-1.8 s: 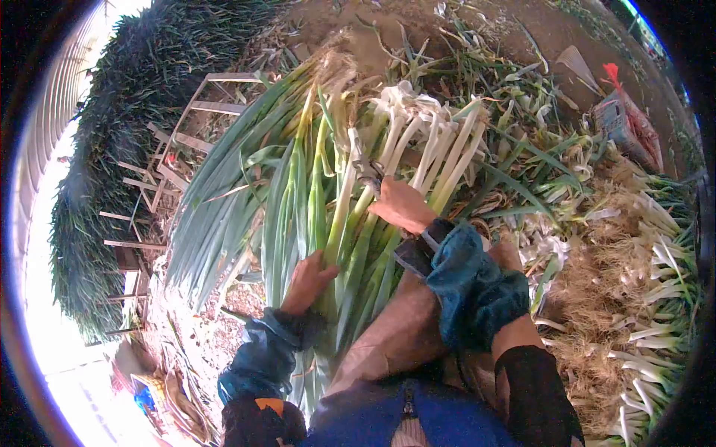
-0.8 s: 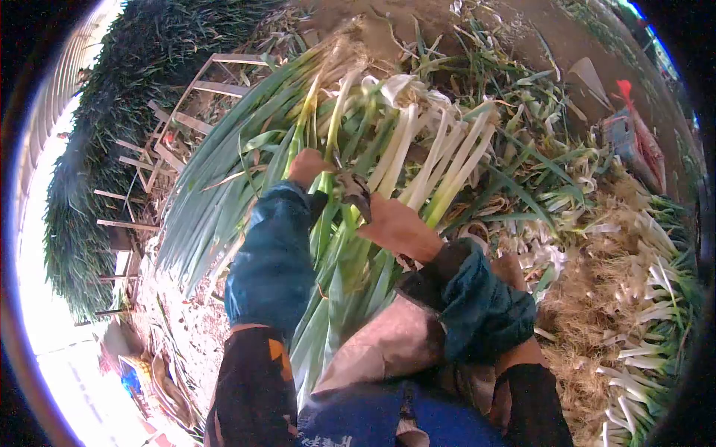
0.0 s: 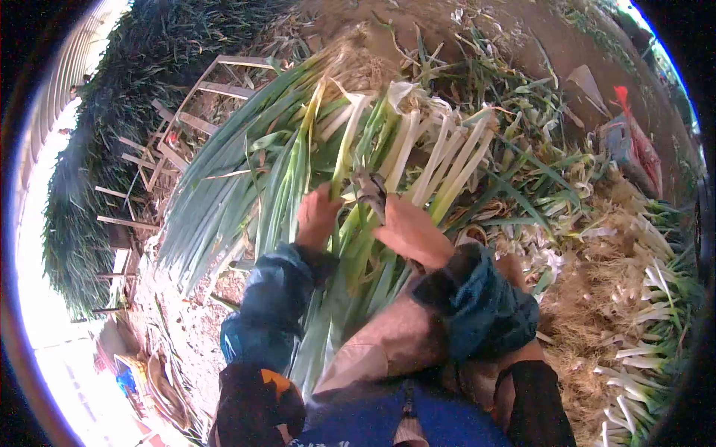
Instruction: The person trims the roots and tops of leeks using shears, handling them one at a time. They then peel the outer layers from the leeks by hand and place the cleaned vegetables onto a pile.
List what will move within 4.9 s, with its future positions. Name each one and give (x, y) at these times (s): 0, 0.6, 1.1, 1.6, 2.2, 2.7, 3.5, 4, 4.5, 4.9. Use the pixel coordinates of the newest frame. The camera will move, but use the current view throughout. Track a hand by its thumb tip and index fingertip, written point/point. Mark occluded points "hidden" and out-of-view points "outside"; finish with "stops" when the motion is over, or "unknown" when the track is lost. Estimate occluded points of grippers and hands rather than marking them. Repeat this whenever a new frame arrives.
metal hand tool with a narrow tip: (370, 191) (386, 169) (413, 160) (437, 169) (376, 176) (351, 183) (366, 183) (383, 178) (388, 170) (392, 170)
leek: (333, 203) (348, 219) (385, 196) (405, 229) (338, 216) (338, 216) (338, 216) hidden hidden hidden
leek: (300, 154) (300, 154) (300, 154) (300, 154) (307, 152) (317, 174) (339, 173) (342, 218) (348, 237) (360, 227)
left hand: (340, 201)/(330, 191) (353, 229)/(341, 218) (386, 202)/(377, 188) (392, 245)/(388, 225) (310, 156)/(302, 146) (323, 169)/(318, 165) (348, 169)/(338, 168) (347, 224)/(338, 218) (355, 250)/(345, 244) (366, 243)/(355, 234)
right hand: (380, 231)/(393, 215) (388, 203)/(400, 194) (411, 195)/(431, 181) (431, 188)/(448, 181) (380, 214)/(398, 198) (357, 221)/(373, 203) (371, 221)/(388, 205) (382, 213)/(400, 199) (386, 200)/(405, 190) (393, 200)/(413, 191)

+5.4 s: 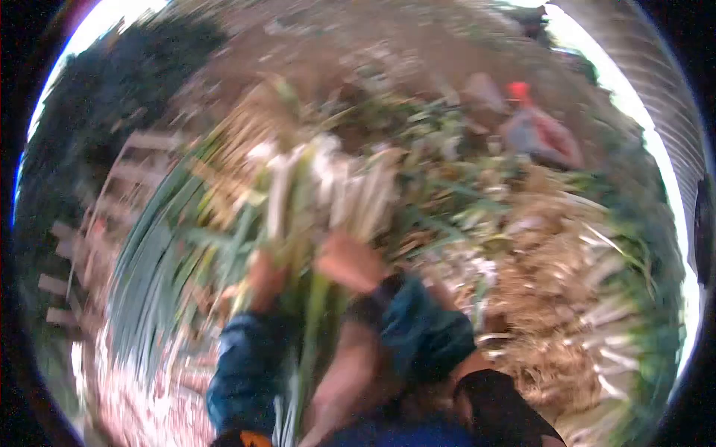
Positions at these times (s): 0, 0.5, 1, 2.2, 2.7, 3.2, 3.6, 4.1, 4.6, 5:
metal hand tool with a narrow tip: (297, 241) (297, 243) (272, 251) (255, 295) (260, 284) (274, 291) (266, 276) (342, 241) (347, 226) (338, 224)
leek: (273, 257) (292, 273) (262, 280) hidden hidden hidden hidden hidden hidden hidden
leek: hidden hidden hidden (221, 272) (232, 291) (242, 336) (253, 351) (301, 263) (315, 299) (314, 299)
left hand: (288, 266)/(276, 254) (295, 285)/(285, 259) (193, 277)/(189, 262) (236, 277)/(225, 269) (237, 296)/(236, 285) (255, 345)/(249, 327) (263, 362)/(256, 342) (306, 275)/(293, 250) (314, 320)/(300, 293) (311, 321)/(301, 297)
right hand: (318, 268)/(329, 258) (314, 265)/(319, 263) (288, 289)/(297, 265) (277, 331)/(283, 306) (280, 320)/(289, 294) (292, 327)/(300, 299) (283, 305)/(290, 287) (343, 273)/(360, 252) (349, 265)/(366, 247) (342, 258)/(357, 245)

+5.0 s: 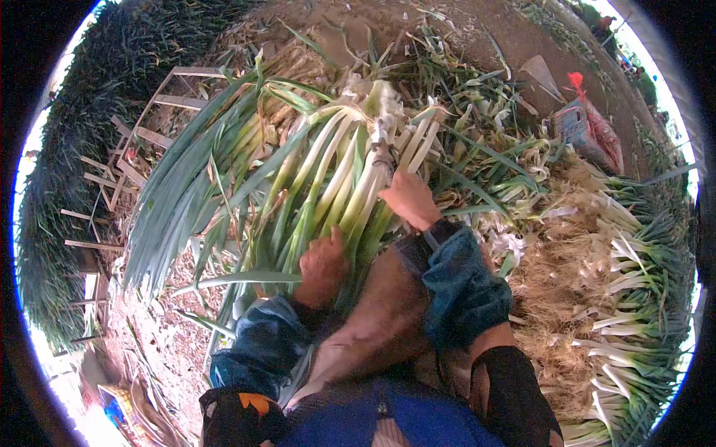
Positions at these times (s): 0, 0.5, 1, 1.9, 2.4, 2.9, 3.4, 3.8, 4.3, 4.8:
metal hand tool with a narrow tip: (383, 160) (380, 199) (378, 202) (296, 227) (297, 233) (295, 231) (341, 172) (368, 168) (367, 163) (383, 166)
leek: (346, 229) (338, 229) (318, 245) (310, 255) (310, 255) hidden hidden hidden hidden hidden
leek: hidden hidden hidden (254, 220) (257, 210) (266, 202) (297, 191) (330, 200) (314, 210) (339, 231)
left hand: (336, 253)/(331, 228) (334, 249)/(326, 225) (325, 270)/(319, 249) (265, 218)/(258, 206) (259, 207)/(257, 202) (265, 206)/(261, 201) (304, 194)/(298, 179) (334, 209)/(325, 193) (322, 223)/(312, 199) (339, 245)/(335, 219)
right hand: (380, 193)/(398, 184) (382, 234)/(404, 216) (372, 239)/(389, 218) (311, 266)/(325, 244) (312, 267)/(324, 251) (311, 262)/(325, 246) (342, 213)/(363, 195) (365, 203)/(386, 188) (367, 198)/(386, 187) (380, 200)/(399, 186)

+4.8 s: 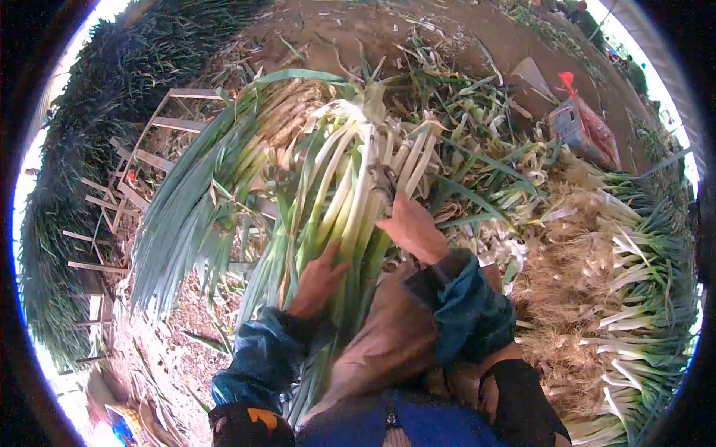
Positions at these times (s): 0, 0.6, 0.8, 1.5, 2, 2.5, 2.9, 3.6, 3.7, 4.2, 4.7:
metal hand tool with a narrow tip: (384, 184) (391, 179) (379, 183) (295, 233) (308, 261) (314, 251) (320, 234) (322, 241) (322, 236) (381, 189) (391, 193)
leek: (345, 251) (347, 252) (321, 236) (323, 269) hidden hidden hidden hidden hidden hidden hidden
leek: hidden hidden hidden (246, 243) (267, 259) (269, 253) (280, 226) (289, 271) (297, 280) (342, 223) (355, 255)
leek: hidden hidden hidden hidden (243, 244) hidden hidden (268, 225) stops
left hand: (345, 264)/(340, 239) (353, 269)/(347, 240) (312, 238)/(314, 224) (236, 267)/(232, 249) (273, 301)/(270, 282) (261, 234)/(261, 225) (282, 217)/(277, 212) (298, 277)/(297, 266) (302, 282)/(299, 272) (341, 231)/(342, 203) (359, 259)/(353, 232)
right hand: (382, 218)/(400, 203) (380, 213)/(401, 198) (375, 217)/(394, 202) (316, 277)/(322, 240) (331, 307)/(332, 265) (333, 287)/(345, 267) (333, 272)/(348, 256) (335, 279)/(347, 256) (334, 273)/(347, 252) (376, 230)/(395, 212) (392, 228)/(412, 213)

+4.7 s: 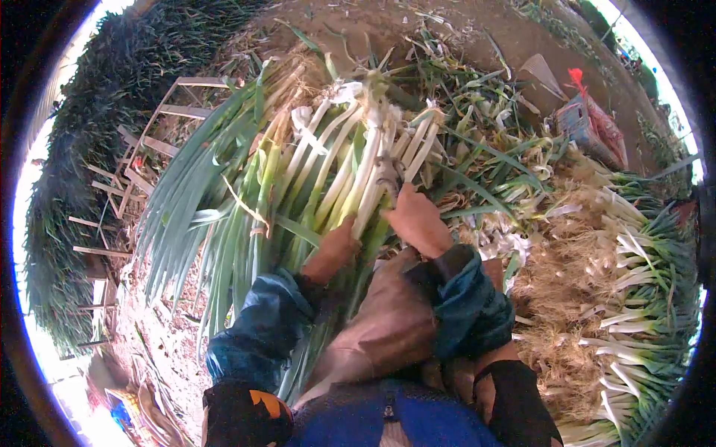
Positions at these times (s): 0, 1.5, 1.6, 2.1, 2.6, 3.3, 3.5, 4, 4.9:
metal hand tool with a narrow tip: (388, 177) (293, 238) (288, 241) (297, 230) (308, 212) (322, 207) (335, 190) (334, 176) (388, 165)
leek: (351, 238) (321, 257) hidden hidden hidden hidden hidden hidden hidden
leek: (265, 199) (251, 222) (250, 226) (247, 228) (255, 203) (293, 229) (299, 240) (303, 245) (343, 251)
left hand: (355, 242)/(351, 216) (248, 236)/(249, 231) (247, 234)/(250, 228) (254, 108)/(259, 98) (270, 195)/(258, 194) (304, 233)/(293, 222) (307, 245)/(295, 236) (312, 241)/(302, 231) (352, 261)/(341, 249)
right hand: (387, 211)/(408, 197) (309, 275)/(317, 250) (308, 279)/(316, 252) (313, 266)/(326, 241) (316, 251)/(331, 229) (334, 249)/(349, 229) (336, 222)/(351, 204) (337, 212)/(356, 196) (377, 198)/(399, 185)

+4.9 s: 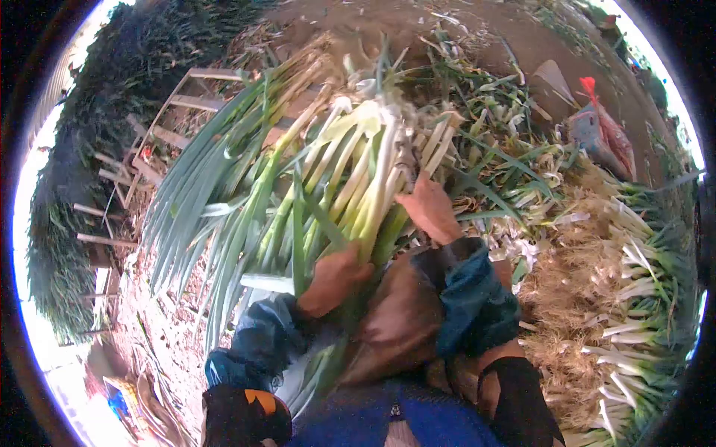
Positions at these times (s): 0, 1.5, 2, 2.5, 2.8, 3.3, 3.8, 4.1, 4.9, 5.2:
metal hand tool with a narrow tip: (407, 167) (332, 230) (339, 211) (380, 193) (398, 195) (391, 164) (388, 174) (351, 172) (320, 172) (319, 186)
leek: (362, 251) (327, 231) hidden hidden hidden hidden hidden hidden hidden hidden
leek: (262, 190) (288, 203) (294, 186) (330, 216) (335, 213) (339, 216) (322, 213) (351, 243) (331, 223) (331, 223)
leek with a yellowed sheath: hidden (272, 169) (272, 169) (272, 169) (272, 169) (272, 169) (272, 169) (272, 169) (247, 155) (260, 165)
left hand: (368, 261)/(356, 249) (291, 187)/(303, 191) (303, 180)/(287, 158) (335, 217)/(327, 193) (340, 216)/(332, 196) (338, 219)/(331, 197) (330, 211)/(326, 193) (356, 223)/(359, 214) (260, 161)/(259, 157) (271, 169)/(268, 163)
right hand: (395, 199)/(417, 187) (352, 281)/(349, 242) (345, 257)/(359, 233) (379, 234)/(395, 214) (392, 234)/(414, 214) (387, 194)/(404, 189) (390, 205)/(403, 197) (357, 208)/(374, 201) (329, 210)/(335, 198) (324, 223)/(337, 204)

